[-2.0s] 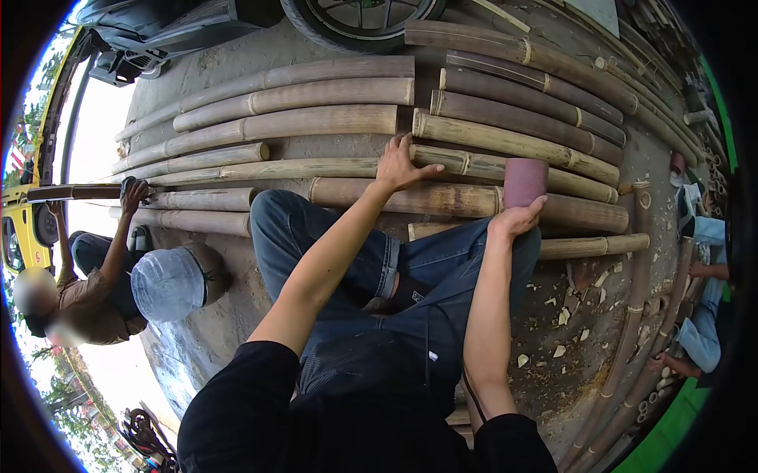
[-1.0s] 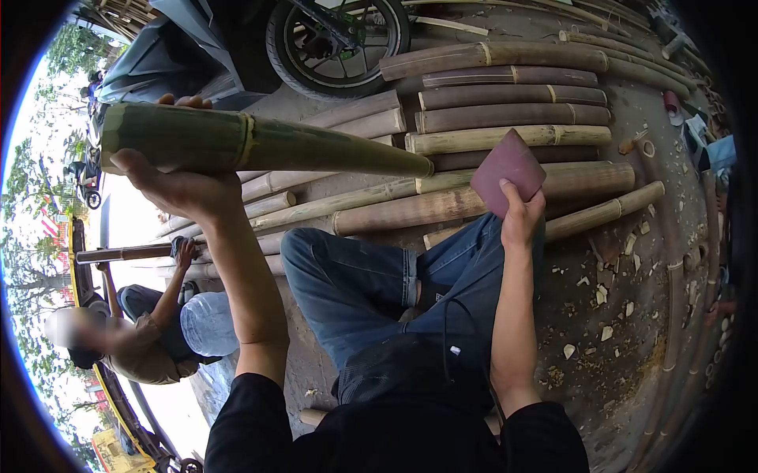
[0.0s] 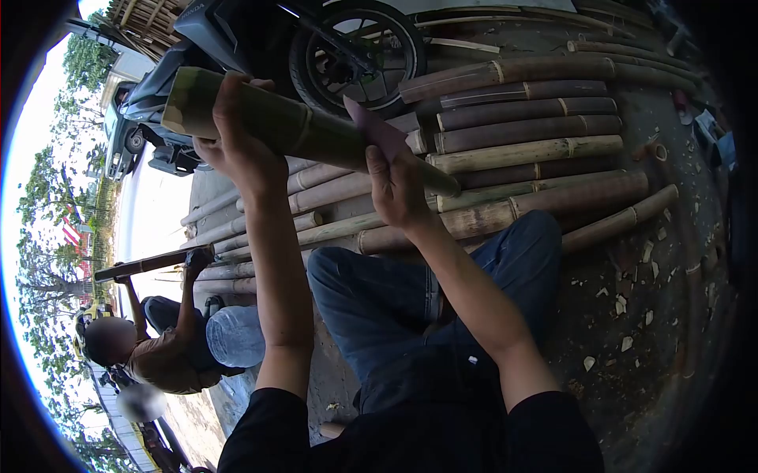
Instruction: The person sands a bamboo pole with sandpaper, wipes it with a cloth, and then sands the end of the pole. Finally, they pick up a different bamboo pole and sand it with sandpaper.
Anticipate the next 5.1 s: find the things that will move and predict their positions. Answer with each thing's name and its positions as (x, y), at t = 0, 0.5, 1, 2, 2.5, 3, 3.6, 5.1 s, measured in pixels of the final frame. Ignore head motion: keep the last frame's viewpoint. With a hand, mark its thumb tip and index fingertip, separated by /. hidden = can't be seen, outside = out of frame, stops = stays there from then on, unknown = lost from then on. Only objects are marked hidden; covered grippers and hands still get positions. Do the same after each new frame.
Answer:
pale green bamboo pole: (314, 131) (310, 131) (323, 142) (292, 131) (285, 74) (385, 124) (386, 111) (444, 61)
maroon sandpaper sheet with white backing: (378, 131) (335, 118) (404, 142) (321, 127) (315, 57) outside outside (474, 1)
left hand: (229, 81)/(237, 75) (222, 81)/(238, 73) (209, 112)/(219, 82) (218, 105)/(228, 65) (238, 57)/(265, 23) (309, 7)/outside outside outside/(443, 4)
right hand: (375, 147)/(366, 119) (328, 149)/(332, 115) (408, 153)/(396, 154) (318, 147)/(307, 113) (313, 90)/(294, 60) (363, 34)/outside outside (446, 13)/outside

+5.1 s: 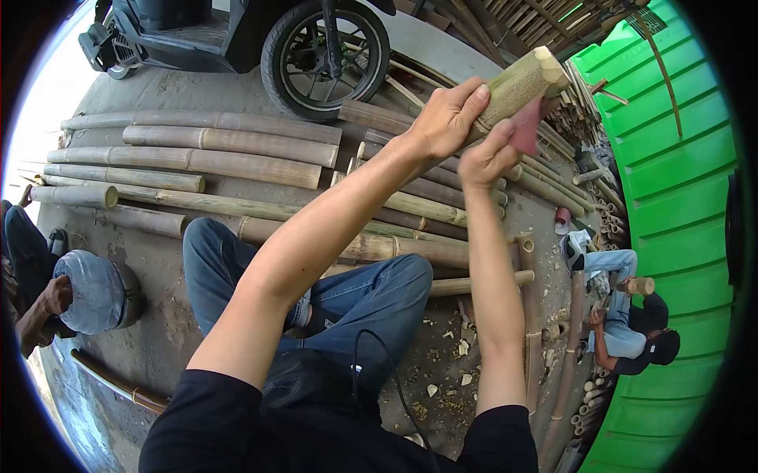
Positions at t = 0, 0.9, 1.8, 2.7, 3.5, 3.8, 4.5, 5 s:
pale green bamboo pole: (464, 132) (461, 127) (447, 116) (449, 125) (434, 115) (444, 124) (469, 146) (481, 149)
maroon sandpaper sheet with white backing: (525, 125) (568, 85) (533, 66) (543, 63) (520, 64) (539, 59) (510, 120) (579, 108)
left hand: (489, 88)/(488, 98) (470, 83)/(470, 97) (453, 69)/(457, 80) (456, 70)/(472, 79) (427, 60)/(449, 70) (443, 71)/(459, 80) (494, 153)/(501, 105) (500, 156)/(501, 110)
right hand: (509, 121)/(536, 90) (548, 99)/(544, 68) (507, 77)/(514, 46) (513, 80)/(522, 43) (493, 82)/(497, 48) (510, 79)/(516, 46) (492, 138)/(489, 103) (536, 123)/(537, 87)

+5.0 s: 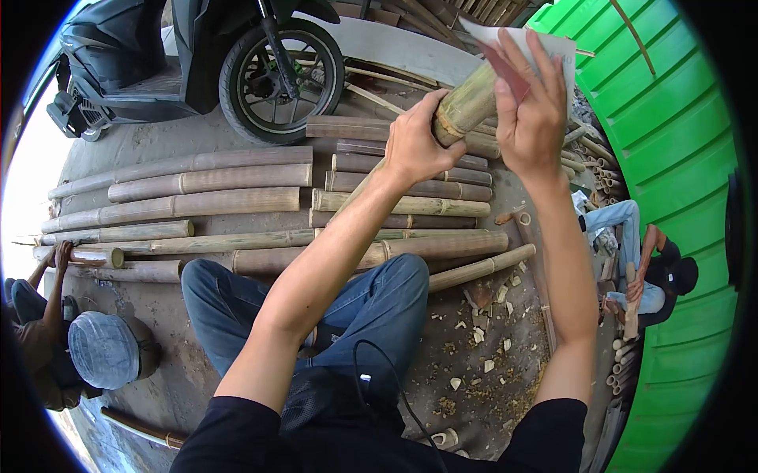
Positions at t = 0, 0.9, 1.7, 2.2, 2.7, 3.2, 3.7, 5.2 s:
pale green bamboo pole: (436, 136) (426, 139) (411, 121) (431, 147) (431, 151) (430, 147) (420, 137) (427, 147)
maroon sandpaper sheet with white backing: (521, 66) (459, 101) (425, 102) (500, 86) (523, 88) (452, 135) (532, 69) (512, 59)
left hand: (457, 138)/(446, 91) (451, 140)/(443, 97) (429, 141)/(424, 92) (432, 173)/(431, 139) (432, 177)/(432, 146) (425, 175)/(426, 143) (413, 175)/(423, 139) (425, 179)/(430, 144)
right hand: (479, 95)/(470, 58) (449, 120)/(438, 86) (422, 120)/(403, 92) (476, 122)/(460, 90) (489, 117)/(473, 83) (456, 147)/(435, 119) (485, 110)/(477, 81) (472, 103)/(463, 70)

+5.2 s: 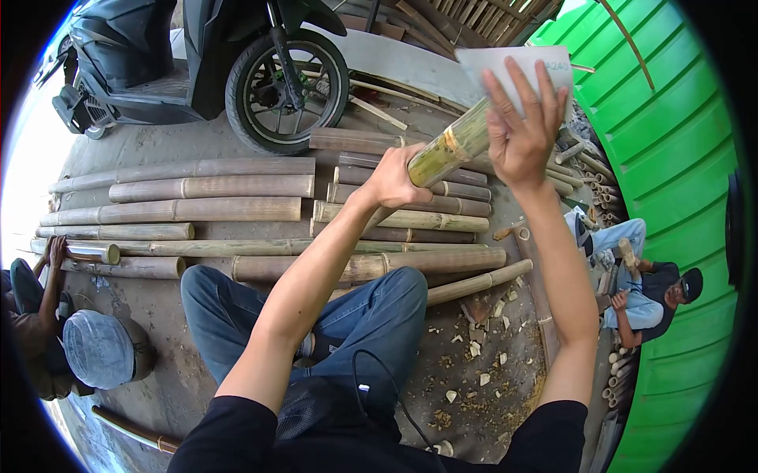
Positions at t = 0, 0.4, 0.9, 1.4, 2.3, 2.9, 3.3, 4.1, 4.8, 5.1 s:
pale green bamboo pole: (431, 163) (429, 161) (427, 157) (416, 157) (404, 161) (403, 166) (405, 157) (412, 156) (422, 170) (423, 170)
maroon sandpaper sheet with white backing: (516, 80) (511, 87) (450, 140) (507, 81) (509, 62) (439, 130) (433, 141) (428, 138) (471, 110) (489, 90)
left hand: (428, 194)/(434, 161) (423, 193)/(429, 161) (416, 193)/(423, 162) (405, 192)/(414, 165) (391, 202)/(406, 179) (408, 193)/(411, 155) (411, 190)/(416, 151) (412, 188)/(415, 154) (428, 191)/(426, 160) (428, 191)/(423, 159)
right hand: (477, 122)/(469, 90) (476, 131)/(465, 96) (456, 165)/(435, 137) (476, 131)/(461, 101) (492, 107)/(478, 57) (448, 143)/(427, 116) (435, 168)/(410, 145) (426, 185)/(406, 159) (467, 140)/(457, 109) (469, 128)/(468, 99)

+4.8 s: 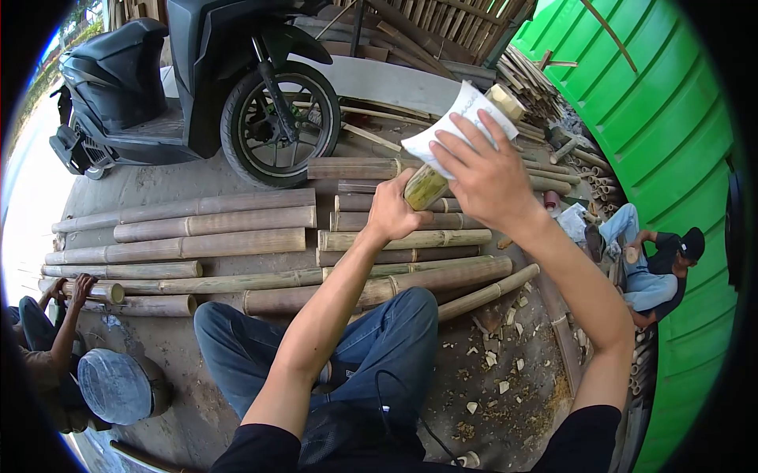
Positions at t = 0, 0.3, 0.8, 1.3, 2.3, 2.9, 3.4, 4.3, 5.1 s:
pale green bamboo pole: (419, 193) (420, 193) (413, 198) (423, 198) (283, 336) (272, 358) (282, 356) stops
maroon sandpaper sheet with white backing: (459, 131) (474, 109) (437, 154) (521, 95) (334, 260) (313, 300) (351, 273) (331, 286) (338, 283)
left hand: (427, 213)/(422, 183) (427, 213)/(419, 182) (426, 213)/(419, 182) (427, 219)/(422, 189) (291, 353)/(277, 325) (294, 354)/(280, 326) (299, 358)/(289, 330) (304, 353)/(286, 330) (293, 367)/(280, 346)
right hand: (458, 160)/(446, 132) (459, 149)/(455, 121) (433, 182)/(428, 161) (479, 128)/(478, 104) (327, 289)/(318, 272) (318, 314)/(306, 303) (338, 291)/(330, 280) (327, 312)/(310, 301) (340, 316)/(321, 297)

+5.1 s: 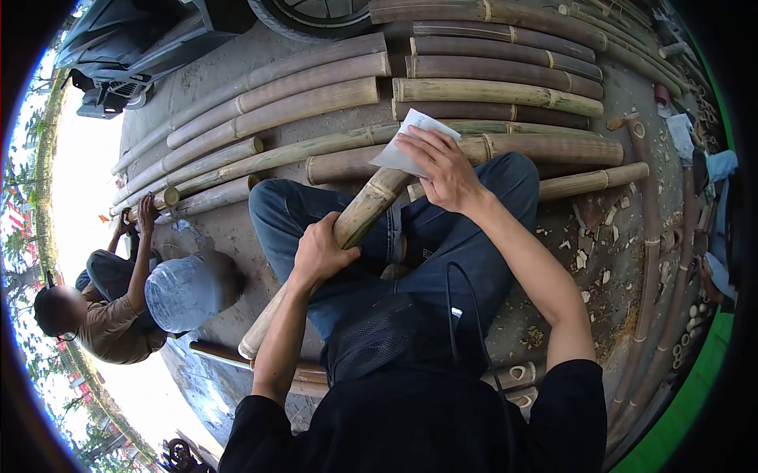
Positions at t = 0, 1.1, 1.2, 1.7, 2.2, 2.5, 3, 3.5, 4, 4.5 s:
pale green bamboo pole: (339, 236) (338, 235) (339, 235) (333, 232) (338, 234) (333, 230) (331, 219) (326, 214) (328, 223) (332, 217)
maroon sandpaper sheet with white backing: (415, 142) (416, 129) (378, 176) (401, 121) (368, 182) (393, 132) (360, 198) (398, 111) (354, 177) (384, 125)
left hand: (356, 250)/(342, 223) (350, 253)/(333, 223) (350, 251)/(333, 222) (343, 249)/(331, 222) (347, 252)/(335, 225) (341, 251)/(332, 222) (329, 251)/(338, 232) (308, 247)/(336, 228) (324, 251)/(344, 234) (341, 238)/(326, 220)
right hand: (418, 184)/(392, 161) (397, 169)/(386, 150) (379, 197)/(363, 179) (386, 161)/(372, 139) (367, 210)/(351, 192) (383, 180)/(367, 159) (367, 214)/(342, 206) (376, 171)/(355, 151) (361, 202)/(339, 182) (380, 166)/(364, 144)

